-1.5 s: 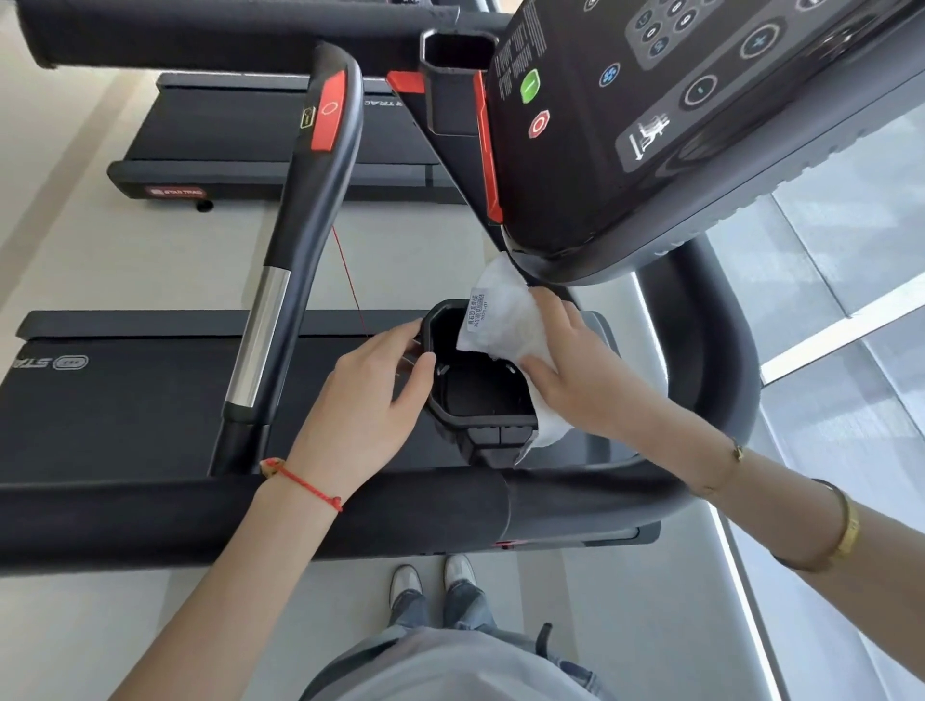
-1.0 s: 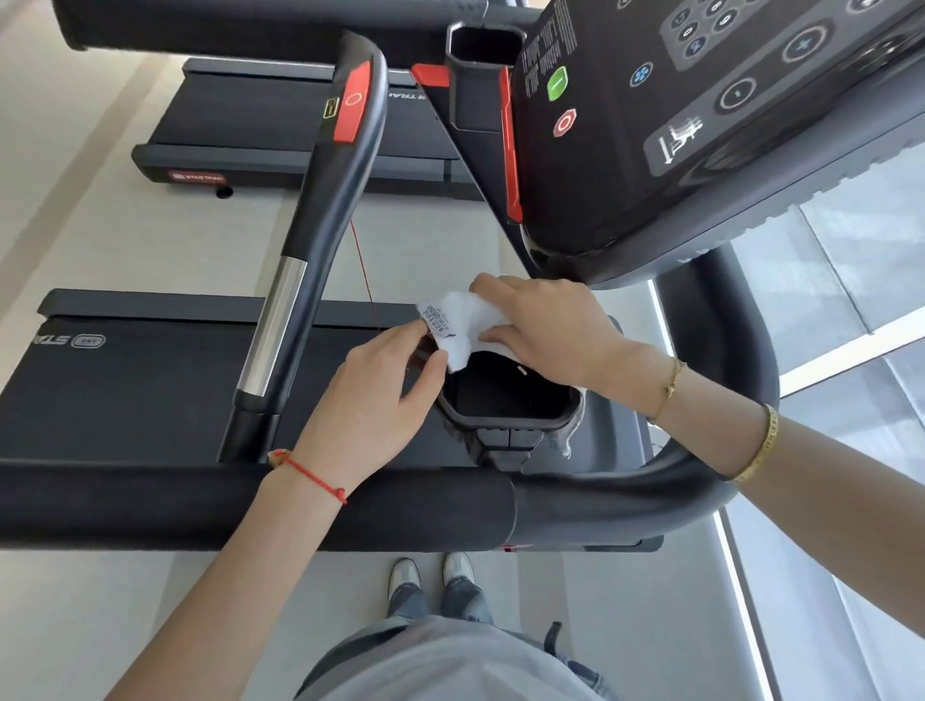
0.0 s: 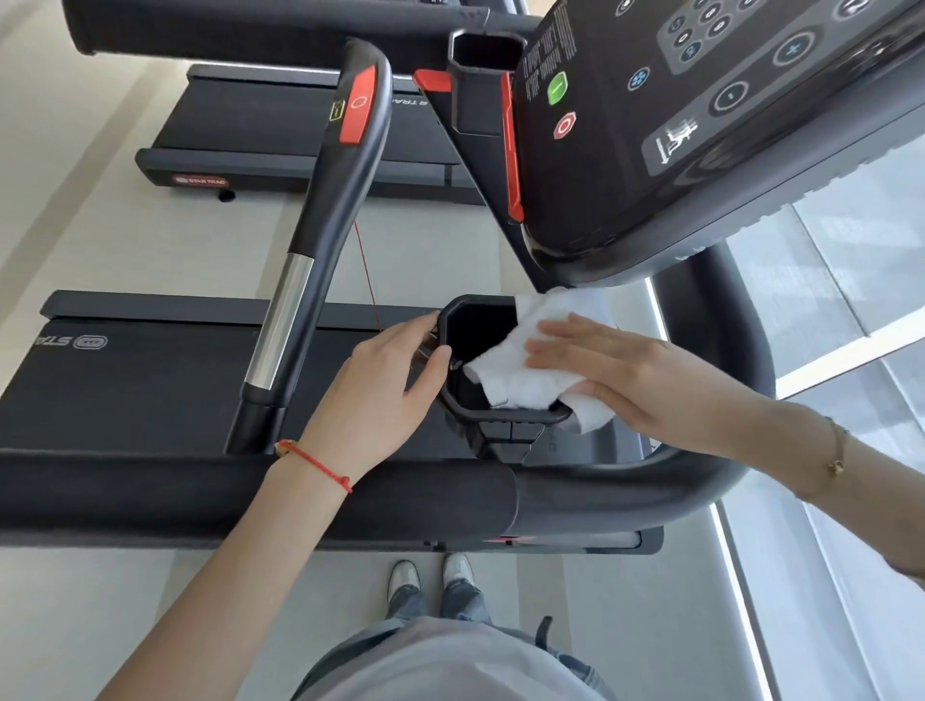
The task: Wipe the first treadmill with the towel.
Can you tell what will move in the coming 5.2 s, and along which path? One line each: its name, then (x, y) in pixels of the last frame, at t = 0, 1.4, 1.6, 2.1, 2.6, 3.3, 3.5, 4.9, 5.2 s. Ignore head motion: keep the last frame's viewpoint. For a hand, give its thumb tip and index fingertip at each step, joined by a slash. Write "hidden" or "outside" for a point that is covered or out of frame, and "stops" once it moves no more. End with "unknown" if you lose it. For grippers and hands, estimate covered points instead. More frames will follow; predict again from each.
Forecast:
white towel: (541, 358) (543, 368) (531, 368) (563, 372) (555, 349) (539, 334) (522, 325) (533, 329) (504, 344)
left hand: (443, 346)/(452, 311) (439, 346)/(442, 307) (428, 339)/(442, 307) (436, 346)/(446, 307) (436, 346)/(452, 311) (437, 346)/(458, 311) (434, 347)/(449, 308) (426, 350)/(444, 306) (387, 368)/(405, 334)
right hand: (573, 382)/(537, 357) (546, 414)/(524, 384) (484, 414)/(487, 394) (574, 404)/(571, 368) (545, 365)/(569, 334) (536, 339)/(556, 304) (524, 331)/(535, 291) (541, 338)/(552, 294) (502, 354)/(504, 306)

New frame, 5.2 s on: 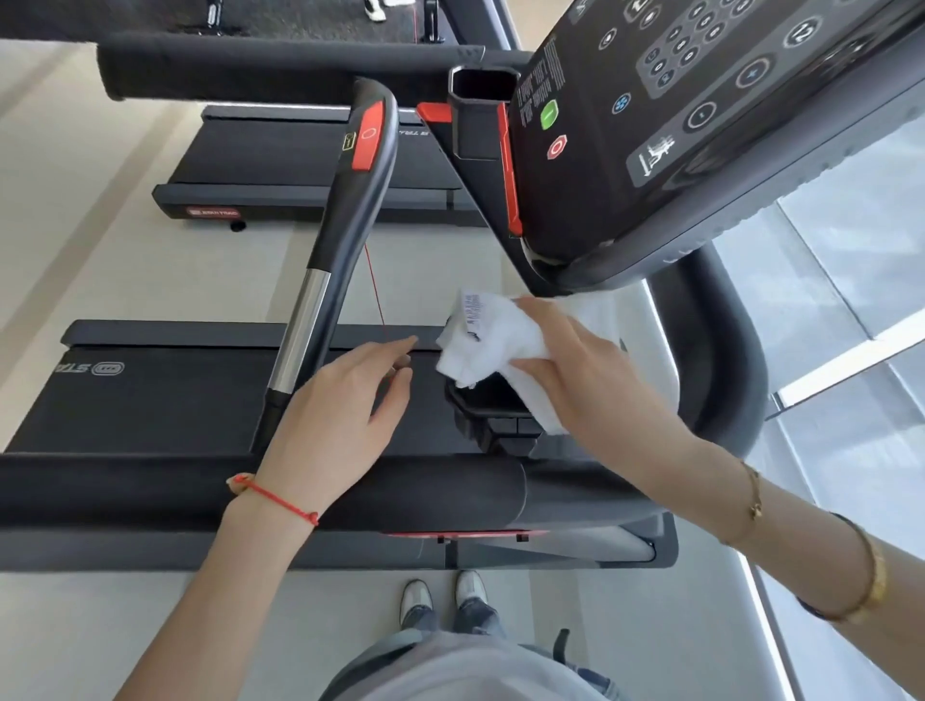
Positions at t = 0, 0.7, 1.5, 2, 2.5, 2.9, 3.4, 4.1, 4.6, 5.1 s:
white towel: (509, 344) (485, 384) (503, 472) (509, 527) (490, 492) (394, 488) (137, 480) outside (40, 488) outside
left hand: (402, 371)/(417, 340) (370, 424)/(391, 394) (337, 463)/(357, 443) (312, 497)/(326, 457) (285, 493)/(294, 458) (164, 475)/(179, 454) outside outside outside outside
right hand: (507, 351)/(508, 310) (454, 419)/(472, 376) (496, 520)/(454, 457) (477, 565)/(461, 495) (439, 528)/(446, 446) (291, 517)/(328, 441) (9, 494)/(109, 444) outside outside/(48, 449) outside

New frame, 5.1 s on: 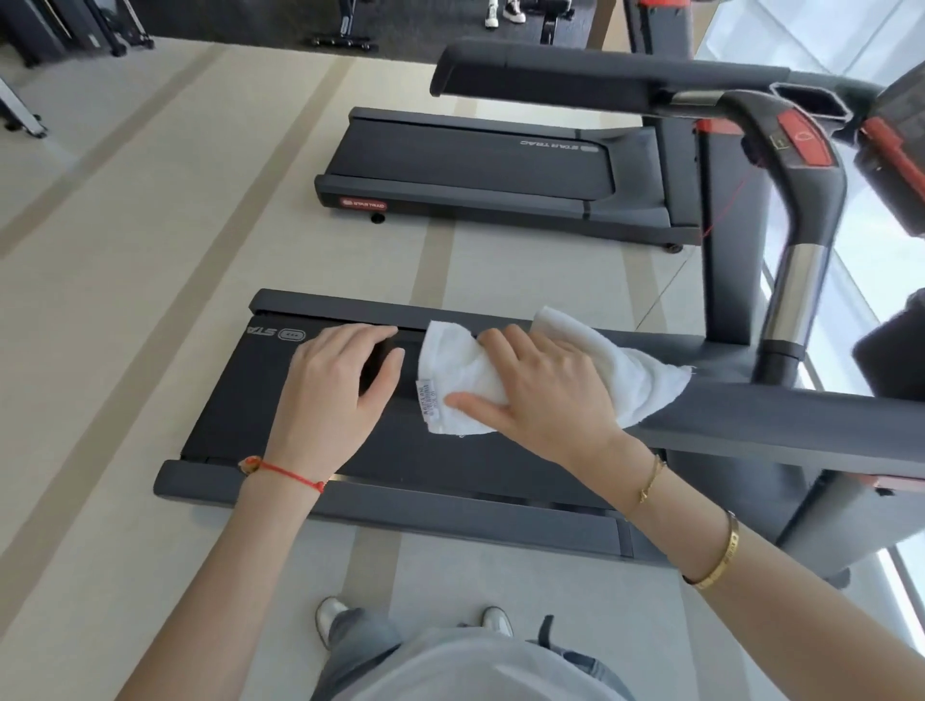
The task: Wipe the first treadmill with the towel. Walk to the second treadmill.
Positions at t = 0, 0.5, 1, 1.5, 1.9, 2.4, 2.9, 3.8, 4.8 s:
white towel: (543, 373) (283, 346) outside outside outside outside outside (148, 1) outside
left hand: (393, 354)/(389, 337) (47, 378)/(63, 362) outside outside outside outside outside outside outside
right hand: (453, 384)/(497, 353) (193, 355)/(236, 348) outside outside outside outside outside outside/(149, 6) outside/(363, 3)

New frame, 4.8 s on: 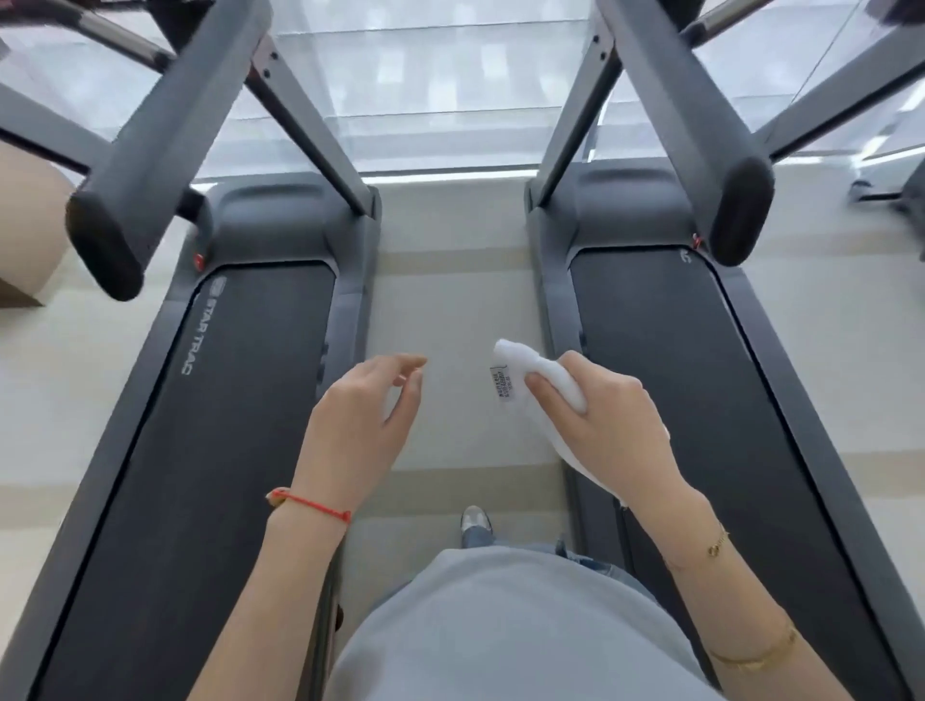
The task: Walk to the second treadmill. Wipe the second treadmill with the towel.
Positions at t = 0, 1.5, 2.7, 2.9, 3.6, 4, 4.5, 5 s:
white towel: (549, 390) (746, 120) (701, 82) (689, 72) (674, 50) (669, 44) (697, 74) (739, 153)
left hand: (414, 374)/(419, 361) (718, 60)/(736, 62) outside/(681, 3) outside/(676, 2) (659, 3)/(653, 18) (660, 2)/(654, 18) (673, 22)/(671, 37) (707, 76)/(705, 92)
right hand: (536, 377)/(570, 403) (738, 92)/(742, 118) (699, 41)/(695, 82) (689, 32)/(689, 70) (675, 20)/(682, 48) (668, 10)/(677, 39) (696, 43)/(695, 82) (754, 119)/(744, 159)

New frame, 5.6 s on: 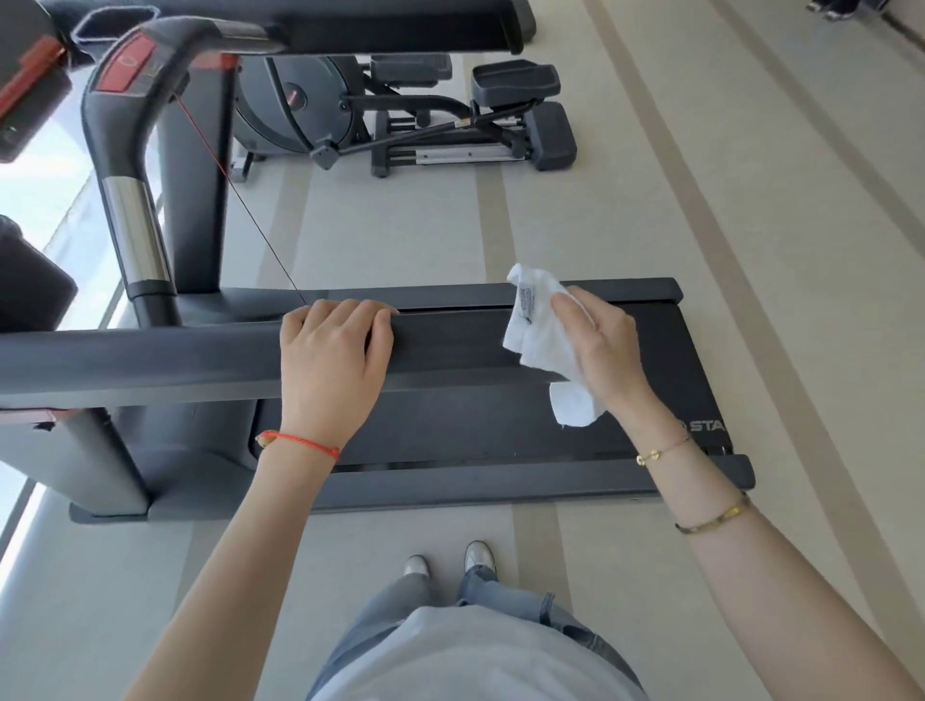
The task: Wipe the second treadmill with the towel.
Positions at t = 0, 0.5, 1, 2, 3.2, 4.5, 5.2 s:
white towel: (552, 341) (516, 330) (541, 339) (536, 342) (267, 332) outside outside
left hand: (368, 312)/(383, 323) (363, 311)/(377, 321) (366, 311)/(380, 320) (366, 310)/(380, 320) (63, 346)/(82, 329) outside outside
right hand: (556, 298)/(571, 334) (505, 298)/(522, 326) (534, 295)/(555, 330) (552, 324)/(550, 302) (178, 335)/(211, 309) outside outside

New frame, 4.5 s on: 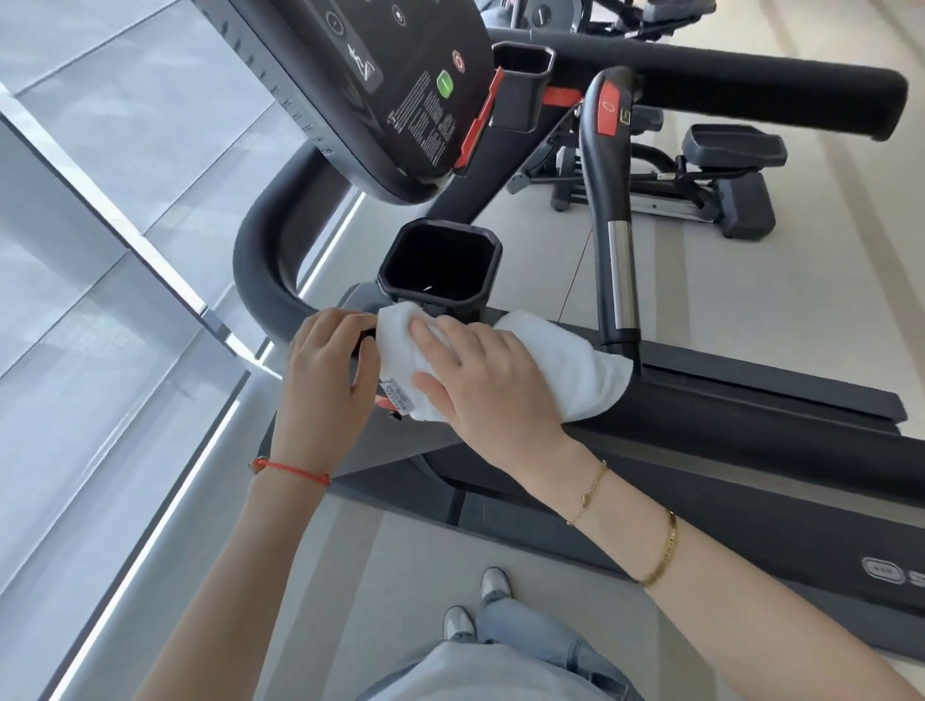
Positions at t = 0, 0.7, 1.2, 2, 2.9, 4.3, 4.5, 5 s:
white towel: (503, 361) (559, 295) (492, 278) (428, 235) (483, 271) (483, 277) (462, 251) (462, 251)
left hand: (364, 340)/(378, 331) (363, 258)/(375, 248) (388, 248)/(395, 234) (396, 247)/(400, 240) (394, 249)/(401, 224) stops
right hand: (424, 367)/(427, 319) (557, 244)/(572, 298) (478, 263)/(498, 244) (429, 232)/(419, 218) (478, 251)/(488, 218) (469, 262)/(501, 275) (454, 243)/(478, 240) (453, 251)/(464, 240)

